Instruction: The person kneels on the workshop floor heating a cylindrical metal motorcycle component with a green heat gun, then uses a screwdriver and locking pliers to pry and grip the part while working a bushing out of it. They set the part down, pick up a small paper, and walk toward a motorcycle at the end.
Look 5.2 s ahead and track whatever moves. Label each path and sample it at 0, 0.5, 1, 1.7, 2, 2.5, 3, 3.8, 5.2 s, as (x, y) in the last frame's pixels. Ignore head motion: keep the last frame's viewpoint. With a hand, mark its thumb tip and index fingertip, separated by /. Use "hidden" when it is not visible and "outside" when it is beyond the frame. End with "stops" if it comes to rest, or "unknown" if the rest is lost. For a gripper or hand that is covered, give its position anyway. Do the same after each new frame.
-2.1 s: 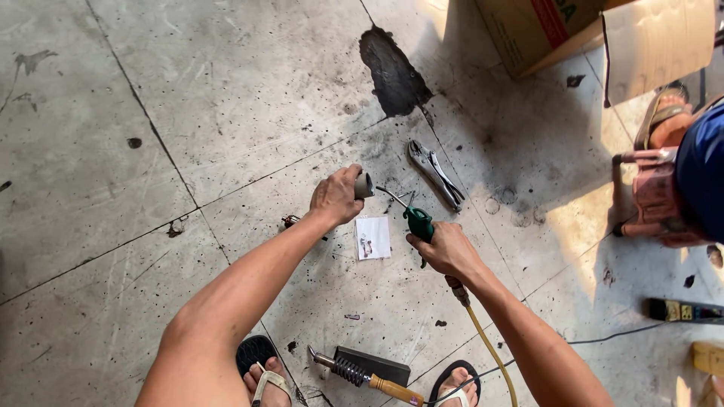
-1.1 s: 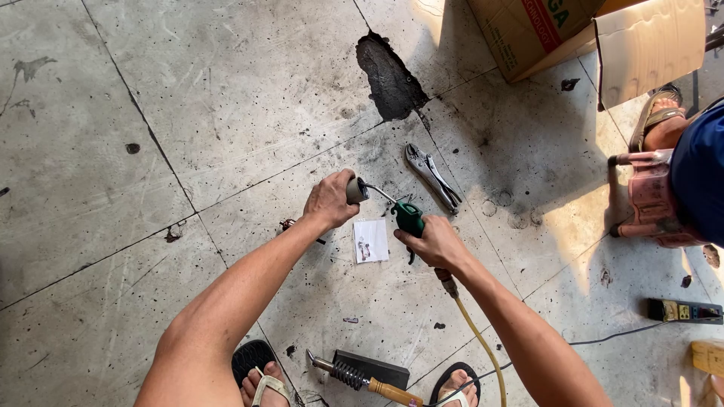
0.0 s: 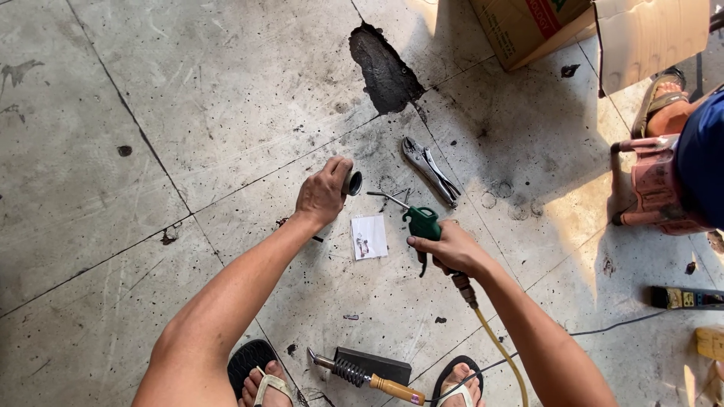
grey cylindrical motor housing: (351, 183) (357, 186) (361, 184) (368, 194) (365, 195) (364, 191) (361, 192) (368, 196) (337, 213)
green air blow gun with yellow hose: (423, 224) (414, 225) (410, 223) (408, 230) (415, 233) (412, 238) (412, 252) (407, 246) (386, 254)
left hand: (342, 187)/(351, 168) (348, 192)/(357, 173) (358, 199)/(358, 175) (376, 211)/(366, 185) (375, 209)/(362, 186) (360, 203)/(360, 177) (357, 203)/(370, 175) (360, 208)/(371, 181) (334, 226)/(333, 202)
right hand: (413, 237)/(423, 254) (401, 240)/(414, 261) (399, 233)/(411, 247) (398, 236)/(418, 253) (405, 244)/(425, 260) (403, 247)/(418, 262) (400, 259)/(414, 276) (399, 258)/(415, 273) (386, 264)/(394, 272)

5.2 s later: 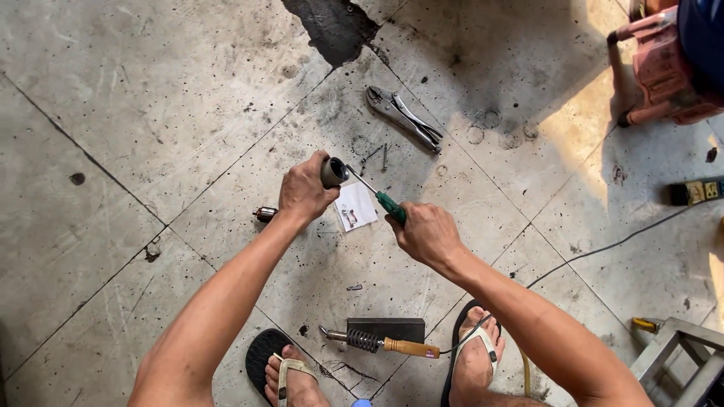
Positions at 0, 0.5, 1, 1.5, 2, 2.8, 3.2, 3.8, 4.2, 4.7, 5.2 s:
grey cylindrical motor housing: (334, 172) (338, 177) (332, 177) (331, 176) (330, 175) (338, 183) (330, 173) (313, 163) (268, 176) (247, 192) (247, 192)
green air blow gun with yellow hose: (391, 208) (389, 206) (395, 212) (393, 211) (391, 211) (393, 213) (399, 205) (404, 212) (528, 259) (572, 361) (523, 376)
left hand: (334, 186)/(327, 161) (335, 191)/(332, 166) (321, 185)/(329, 162) (322, 184)/(329, 161) (329, 188)/(330, 161) (335, 194)/(339, 167) (338, 183)/(330, 165) (330, 157)/(313, 156) (279, 189)/(258, 161) (256, 203)/(229, 158) (282, 229)/(281, 212)
right hand: (393, 218)/(403, 225) (390, 217)/(402, 225) (402, 226)/(410, 231) (396, 225)/(409, 230) (391, 227)/(405, 234) (397, 229)/(405, 233) (393, 219)/(404, 230) (400, 226)/(415, 238) (517, 278)/(523, 275) (583, 338)/(571, 338) (563, 332)/(573, 327)

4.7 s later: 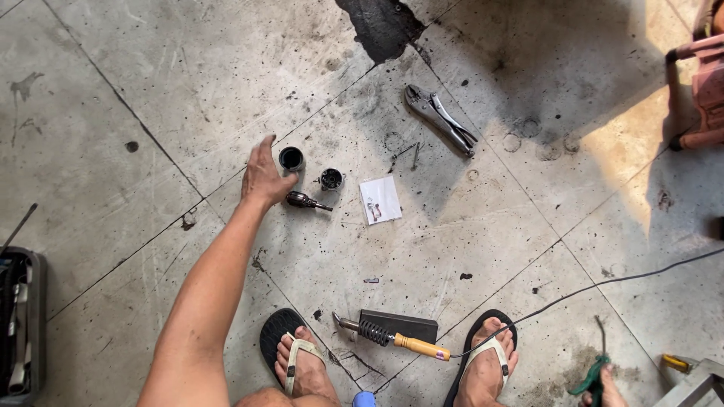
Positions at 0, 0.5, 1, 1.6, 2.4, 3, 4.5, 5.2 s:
green air blow gun with yellow hose: (593, 380) outside stops
soldering iron with wooden handle: (393, 337) (393, 337) (397, 358) (395, 333) outside stops
black rectangular block: (399, 327) (399, 327) (393, 345) (396, 344) (421, 402) stops
left hand: (290, 178)/(270, 132) (314, 205)/(315, 188) (320, 223)/(322, 210) (251, 315)/(255, 296) (306, 331)/(293, 313) (288, 294)/(281, 274) outside outside
right hand: (609, 358)/(595, 357) (588, 348)/(599, 345) (399, 358)/(416, 366) (403, 336)/(406, 315) (345, 296)/(344, 301) (437, 261)/(431, 236) outside outside

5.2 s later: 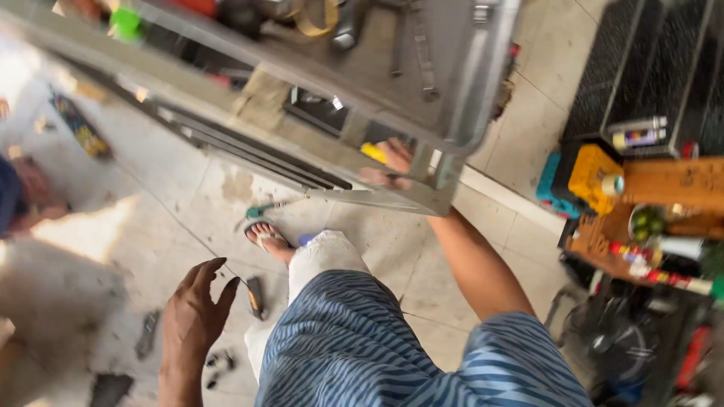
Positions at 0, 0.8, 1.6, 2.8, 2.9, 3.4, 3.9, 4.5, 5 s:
round metal motor end cap: (227, 361) (227, 361) (227, 361) (228, 367) (231, 357) (231, 341) (225, 349) (224, 345) (224, 343)
long screwdriver with yellow and red handle: (373, 153) (330, 216) (129, 279) (226, 304) (227, 298) (205, 292) (197, 303) (196, 300) (181, 285)
left hand: (233, 285)/(221, 262) (305, 323)/(295, 317) (346, 171)/(352, 171) (247, 291)/(231, 310) (246, 286)/(232, 301) (245, 277)/(231, 291) (230, 279)/(217, 296) (227, 277)/(212, 296) (223, 281)/(215, 293)
right hand: (370, 181)/(371, 151) (365, 222)/(366, 205) (145, 271)/(130, 269) (240, 289)/(227, 301) (240, 285)/(226, 297) (215, 284)/(203, 290) (197, 300)/(193, 305) (197, 296)/(194, 302) (181, 287)/(172, 288)

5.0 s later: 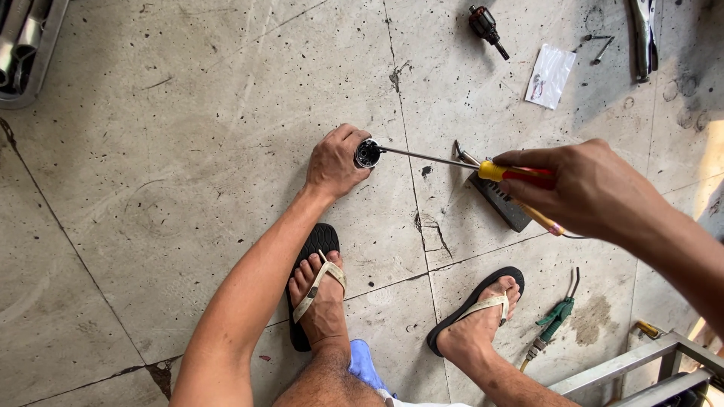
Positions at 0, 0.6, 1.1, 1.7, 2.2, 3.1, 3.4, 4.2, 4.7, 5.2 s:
round metal motor end cap: (366, 154) (369, 163) (369, 169) (364, 171) (367, 163) (366, 161) (368, 161) (369, 161) (357, 155) (346, 159)
long screwdriver with yellow and red handle: (484, 170) (480, 172) (490, 187) (482, 189) (488, 182) (495, 152) (504, 147) (498, 117) (533, 157) (421, 234)
left hand: (368, 159)/(366, 136) (358, 170)/(371, 145) (355, 168)/(371, 154) (352, 173)/(364, 153) (355, 171)/(363, 154) (357, 172)/(370, 148) (360, 172)/(371, 147) (361, 172)/(369, 146) (370, 174)/(353, 154) (342, 172)/(343, 142)
right hand: (507, 189)/(503, 164) (515, 189)/(487, 175) (502, 210)/(495, 190) (510, 206)/(487, 185) (510, 208)/(502, 184) (493, 165)/(487, 145) (464, 143)/(467, 148) (448, 121)/(451, 133) (466, 140)/(474, 151) (404, 190)/(401, 205)

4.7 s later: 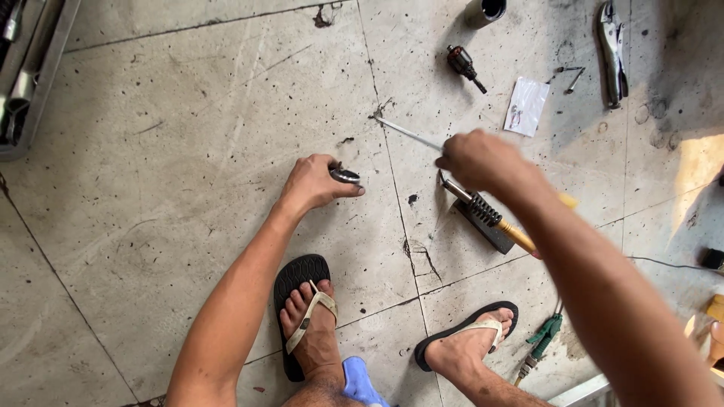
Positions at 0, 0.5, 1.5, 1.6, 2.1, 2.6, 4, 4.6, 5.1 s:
round metal motor end cap: (344, 176) (333, 181) (308, 174) (310, 174) (329, 192) (353, 197) (352, 195) (454, 156) hidden
long screwdriver with yellow and red handle: (509, 175) (408, 251) (385, 246) stops
left hand: (357, 195)/(340, 175) (330, 193)/(329, 165) (314, 189)/(300, 161) (314, 188)/(302, 161) (335, 214)/(330, 179) (348, 219)/(344, 172) (342, 193)/(353, 177) (440, 188)/(461, 131) unknown
right hand: (447, 159)/(456, 169) (391, 207)/(390, 222) (347, 246)/(343, 245) (351, 239)/(345, 237) (372, 156)/(371, 144) (361, 186)/(351, 178) (472, 220)/(472, 238) (591, 321)/(599, 334) outside/(545, 405)

